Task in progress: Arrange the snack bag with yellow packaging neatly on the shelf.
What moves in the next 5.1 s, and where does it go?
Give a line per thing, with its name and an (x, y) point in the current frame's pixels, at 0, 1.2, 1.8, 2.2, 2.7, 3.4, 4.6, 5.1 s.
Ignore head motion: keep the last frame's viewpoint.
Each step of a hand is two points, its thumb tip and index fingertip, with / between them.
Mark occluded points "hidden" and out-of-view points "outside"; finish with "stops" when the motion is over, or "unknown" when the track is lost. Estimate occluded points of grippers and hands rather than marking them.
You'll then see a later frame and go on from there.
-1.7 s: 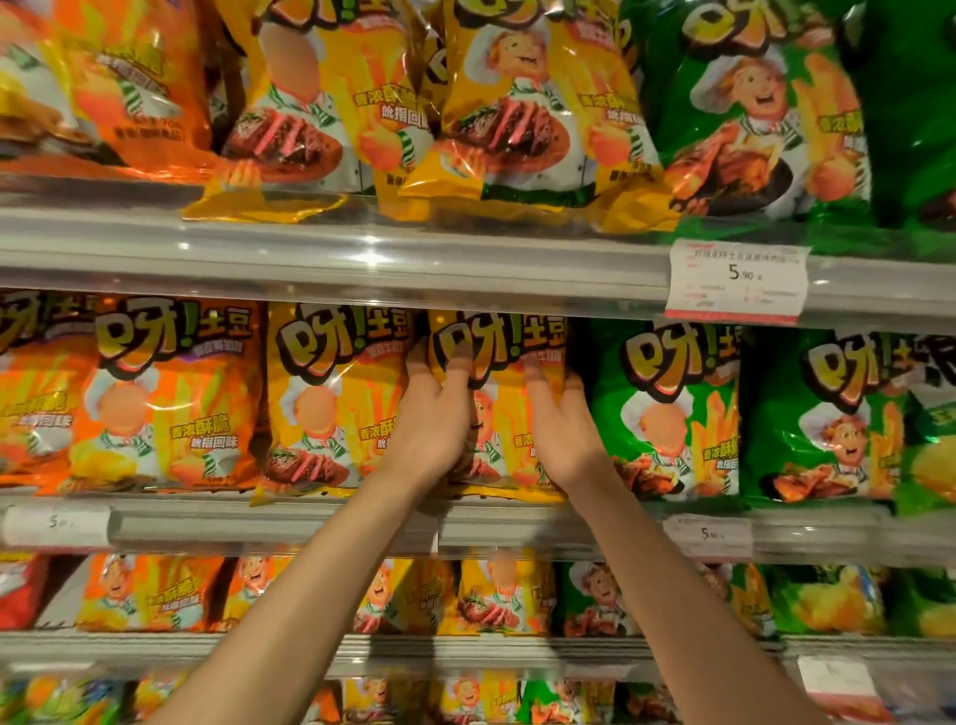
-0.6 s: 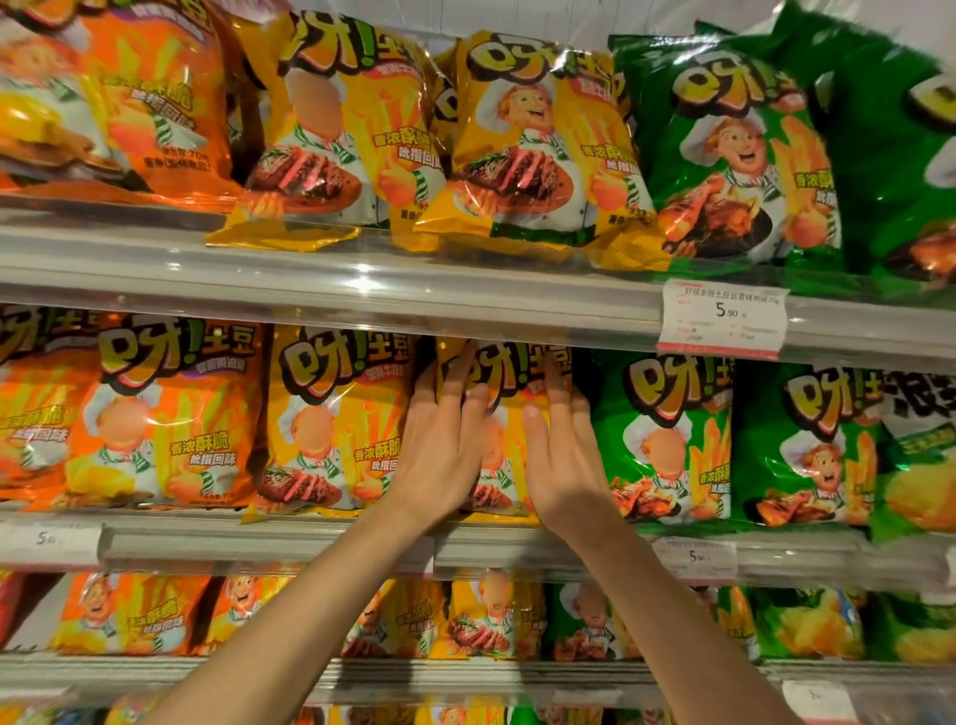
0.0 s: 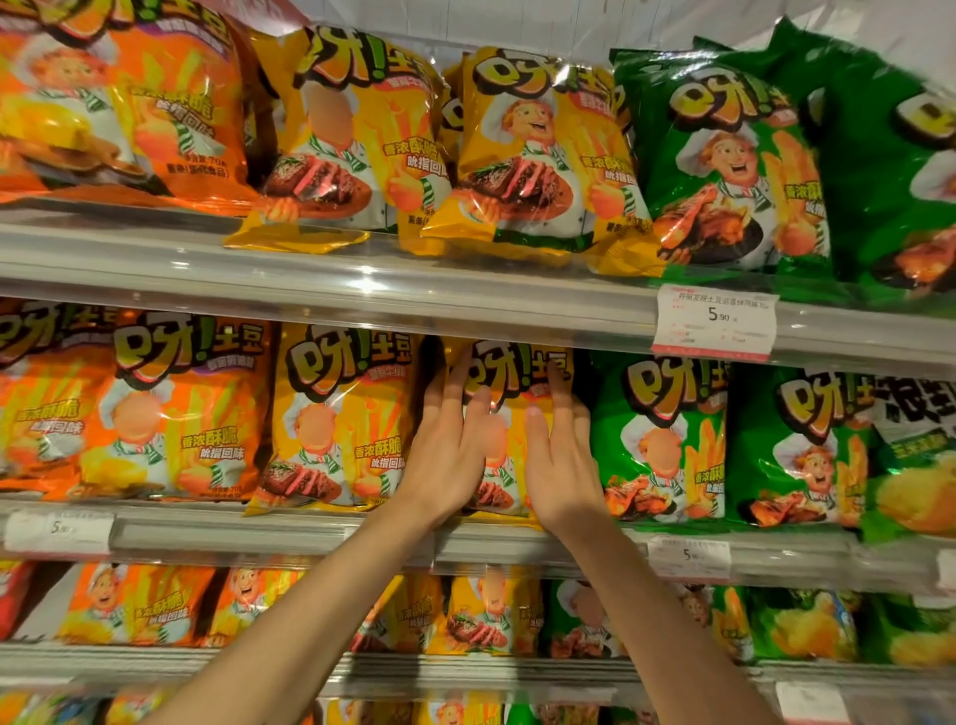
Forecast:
yellow snack bag: (341, 419) (341, 419) (341, 419) (339, 417) (363, 418) (368, 421) (353, 420) (359, 421)
left hand: (481, 391)/(468, 346) (343, 534)/(351, 503) (249, 476)/(248, 452) (327, 396)/(277, 355) (335, 384)/(306, 369) (347, 363)/(326, 378) (339, 390)/(291, 329) (335, 384)/(297, 331)
right hand: (533, 415)/(541, 400) (544, 577)/(526, 569) (462, 489)/(448, 493) (345, 394)/(422, 372) (377, 381)/(436, 377) (384, 373)/(442, 370) (435, 441)/(482, 404) (433, 423)/(467, 381)

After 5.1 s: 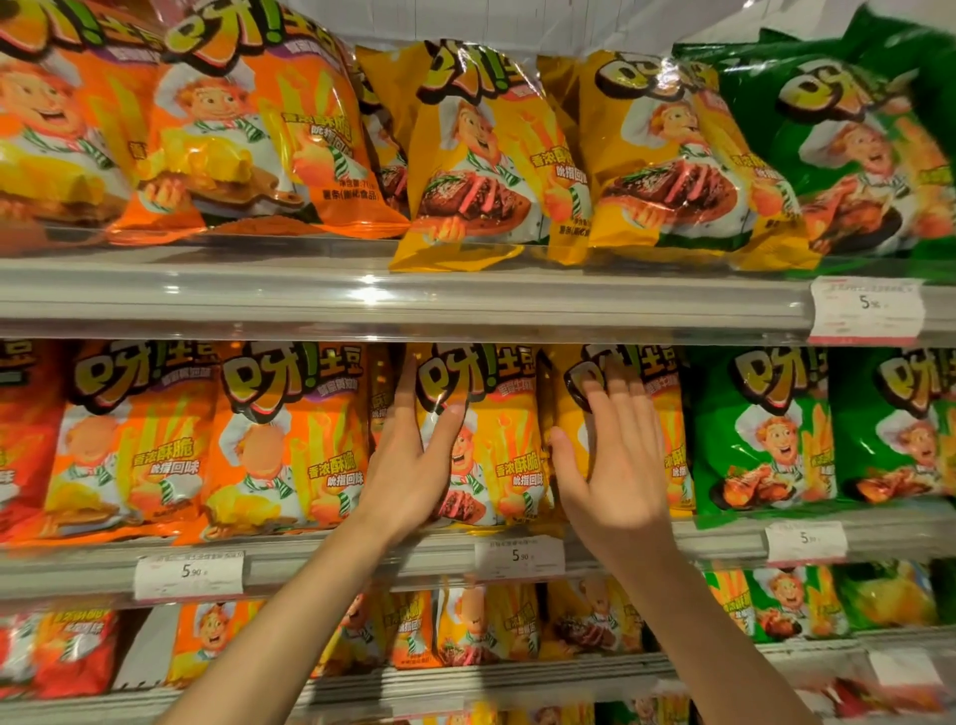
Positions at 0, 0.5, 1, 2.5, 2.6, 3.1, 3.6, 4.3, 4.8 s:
orange snack bag: (291, 437) (291, 437) (291, 437) (291, 437) (294, 430) (322, 434) (332, 438) (330, 438) (323, 437)
left hand: (457, 399)/(406, 348) (443, 396)/(403, 349) (452, 407)/(408, 353) (239, 451)/(221, 403) (248, 426)/(227, 383) (283, 392)/(240, 361) (273, 376)/(250, 357) (263, 359)/(265, 348) (288, 393)/(266, 347)
right hand: (559, 430)/(583, 384) (486, 399)/(528, 378) (491, 415)/(530, 380) (301, 455)/(327, 419) (305, 462)/(325, 440) (340, 417)/(395, 391) (384, 439)/(394, 385) (374, 411)/(398, 388) (365, 442)/(355, 418)

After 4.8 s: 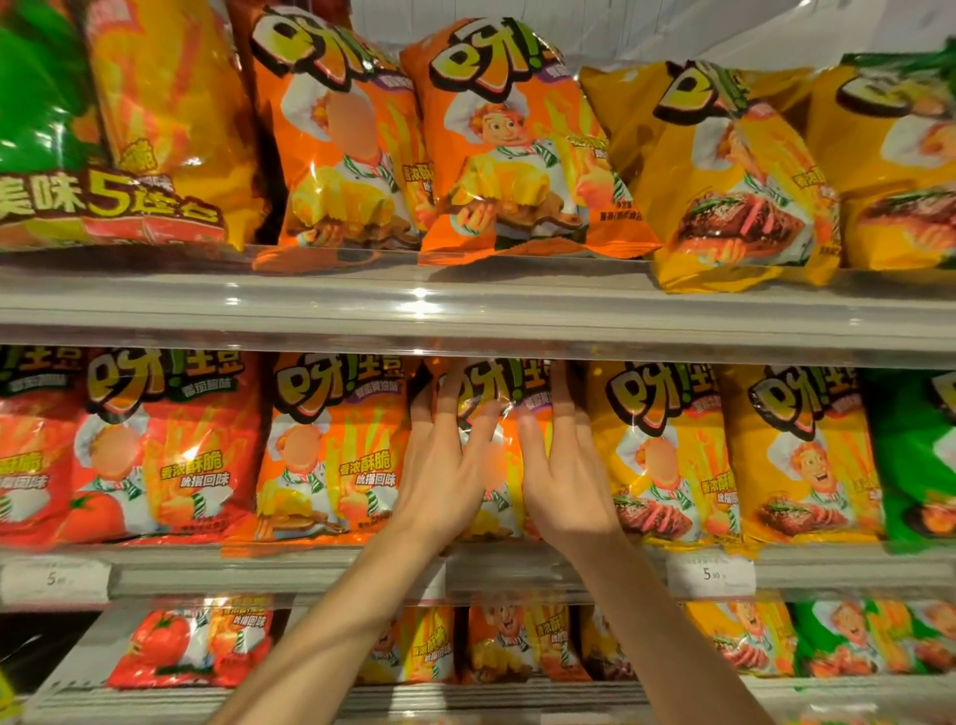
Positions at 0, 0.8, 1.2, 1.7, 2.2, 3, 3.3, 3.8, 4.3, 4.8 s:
orange snack bag: (332, 447) (332, 447) (332, 447) (332, 447) (332, 447) (332, 447) (332, 447) (358, 445) (350, 448) (340, 449)
left hand: (490, 404)/(457, 358) (543, 457)/(513, 390) (510, 437)/(457, 376) (486, 414)/(437, 376) (485, 488)/(445, 422) (246, 552)/(260, 511) (229, 501)/(224, 462) (318, 389)/(296, 392) (301, 392)/(274, 373) (317, 419)/(292, 365)
right hand: (550, 453)/(532, 429) (617, 446)/(664, 393) (607, 436)/(635, 395) (531, 414)/(562, 397) (551, 483)/(566, 441) (471, 577)/(464, 575) (374, 488)/(395, 460) (356, 400)/(426, 394) (362, 404)/(422, 400) (352, 417)/(410, 375)

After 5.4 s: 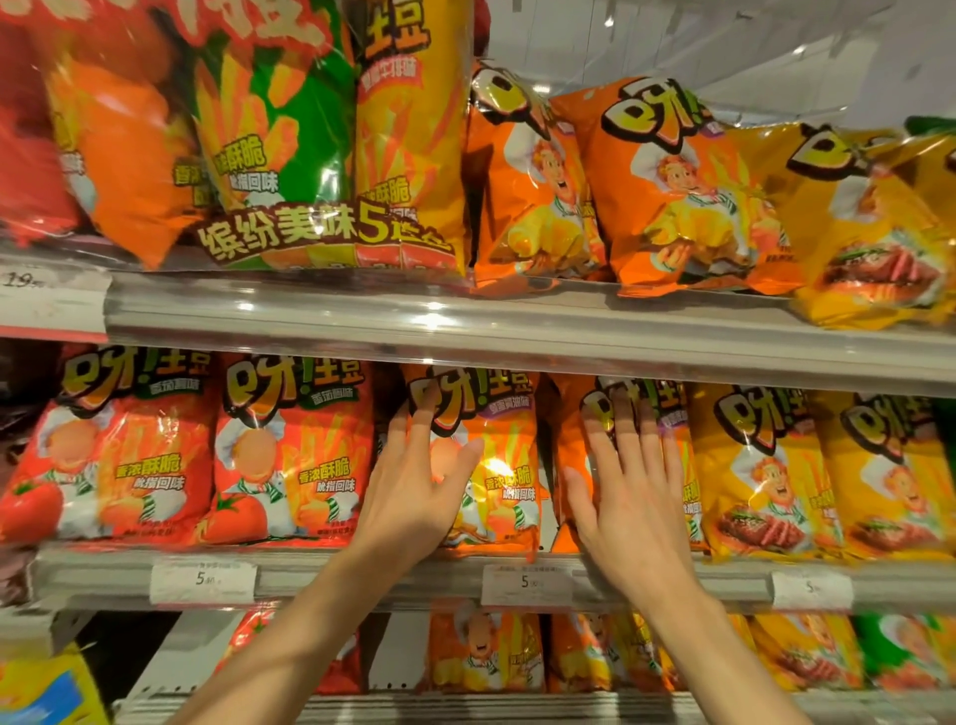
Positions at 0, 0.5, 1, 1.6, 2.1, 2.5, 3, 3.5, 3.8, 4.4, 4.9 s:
red tomato snack bag: (293, 450) (293, 450) (293, 450) (293, 450) (293, 450) (293, 450) (302, 448) (334, 448) (327, 450) (301, 450) (300, 452)
left hand: (475, 443)/(433, 391) (458, 428)/(424, 376) (457, 437)/(429, 380) (464, 441)/(436, 381) (336, 528)/(351, 504) (226, 561)/(248, 531) (241, 447)/(214, 407) (304, 418)/(258, 400) (285, 388)/(260, 375) (263, 407)/(243, 353) (270, 413)/(256, 358)
right hand: (577, 466)/(595, 424) (488, 432)/(537, 397) (496, 444)/(539, 391) (494, 447)/(527, 395) (538, 551)/(533, 549) (470, 592)/(455, 599) (310, 446)/(371, 409) (330, 408)/(402, 401) (334, 396)/(400, 395) (315, 420)/(374, 372) (315, 430)/(364, 378)

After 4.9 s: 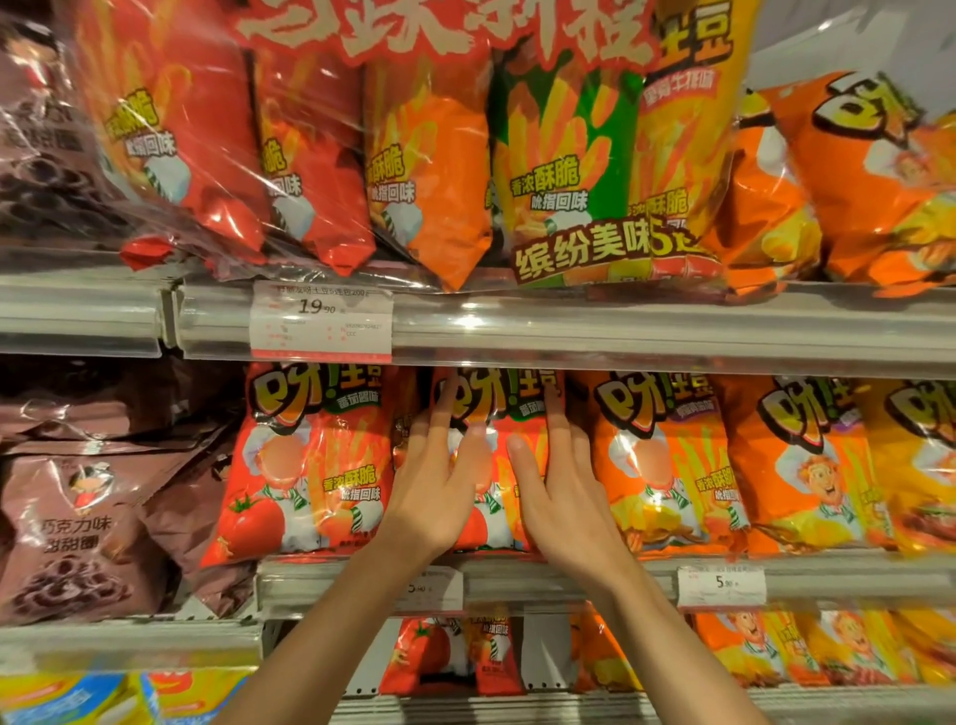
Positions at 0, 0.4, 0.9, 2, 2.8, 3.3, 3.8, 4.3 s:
red tomato snack bag: (306, 459) (306, 459) (306, 459) (306, 459) (321, 445) (344, 450) (331, 453) (336, 455)
left hand: (481, 423)/(453, 370) (504, 441)/(455, 376) (515, 442)/(466, 379) (280, 530)/(289, 501) (303, 438)/(271, 379) (309, 415)/(277, 373) (292, 420)/(265, 370) (369, 468)/(354, 400)
right hand: (517, 439)/(550, 386) (561, 439)/(574, 404) (608, 449)/(626, 419) (514, 546)/(501, 545) (343, 434)/(384, 400) (371, 415)/(414, 410) (363, 412)/(416, 389) (455, 453)/(510, 409)

